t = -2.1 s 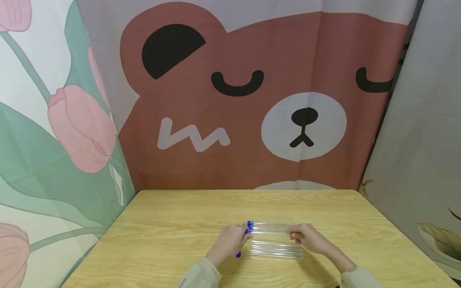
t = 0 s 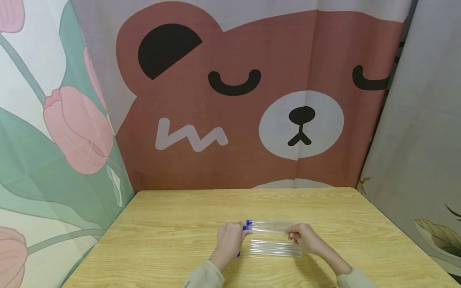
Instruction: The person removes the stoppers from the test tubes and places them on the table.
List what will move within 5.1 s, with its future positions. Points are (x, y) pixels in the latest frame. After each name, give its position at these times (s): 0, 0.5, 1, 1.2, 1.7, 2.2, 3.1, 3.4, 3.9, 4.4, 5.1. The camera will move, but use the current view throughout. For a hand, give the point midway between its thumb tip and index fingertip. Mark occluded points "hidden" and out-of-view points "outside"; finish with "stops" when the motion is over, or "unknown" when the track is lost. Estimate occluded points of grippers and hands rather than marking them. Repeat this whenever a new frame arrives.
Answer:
blue stopper: (246, 229) (247, 234) (245, 235) (244, 236) (243, 238) (242, 239) (242, 240) (242, 240) (242, 240) (242, 239) (241, 236)
left hand: (249, 234) (250, 241) (248, 242) (247, 244) (246, 244) (246, 245) (246, 247) (246, 247) (246, 246) (247, 245) (247, 240)

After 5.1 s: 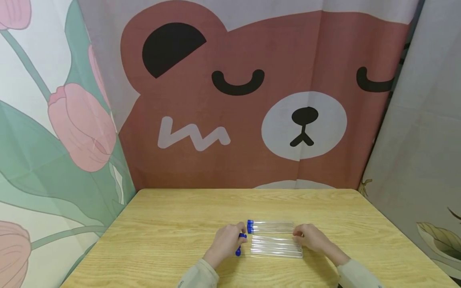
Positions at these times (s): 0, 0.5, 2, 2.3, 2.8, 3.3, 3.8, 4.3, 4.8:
blue stopper: (243, 236) (241, 231) (236, 226) (236, 227) (236, 229) (237, 230) stops
left hand: (248, 239) (246, 235) (238, 229) (237, 230) (235, 231) (236, 233) (235, 232) (238, 233) (240, 235)

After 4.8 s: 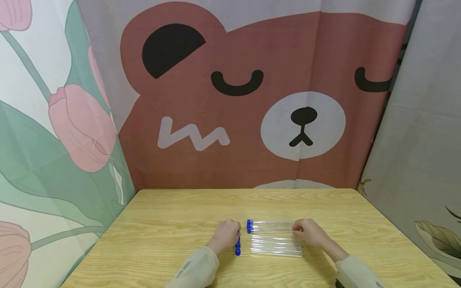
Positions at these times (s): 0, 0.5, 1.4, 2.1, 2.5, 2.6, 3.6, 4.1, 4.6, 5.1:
left hand: (240, 235) (241, 238) (245, 241) (245, 241) (246, 240) (246, 240) (245, 240) (245, 239) (244, 236) (250, 229)

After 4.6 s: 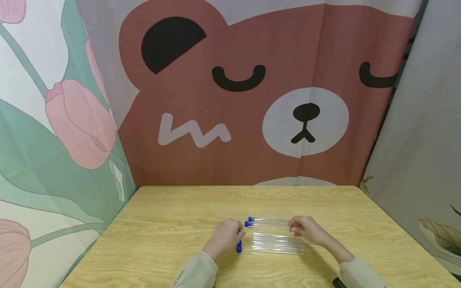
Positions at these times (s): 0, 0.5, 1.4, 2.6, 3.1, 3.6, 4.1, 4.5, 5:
blue stopper: (248, 224) (248, 227) (251, 228) (248, 230) (246, 228) (244, 230) (244, 231) stops

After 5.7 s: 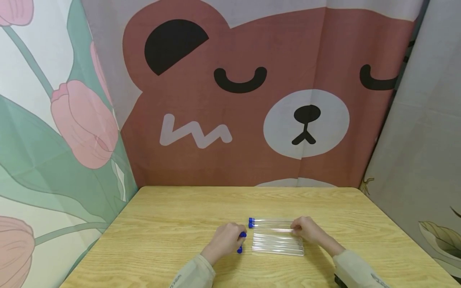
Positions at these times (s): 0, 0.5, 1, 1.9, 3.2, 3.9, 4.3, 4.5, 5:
blue stopper: (243, 234) (243, 236) (243, 237) (244, 235) (237, 224) (236, 220) (238, 222) stops
left hand: (247, 238) (248, 239) (247, 240) (249, 238) (241, 226) (239, 223) stops

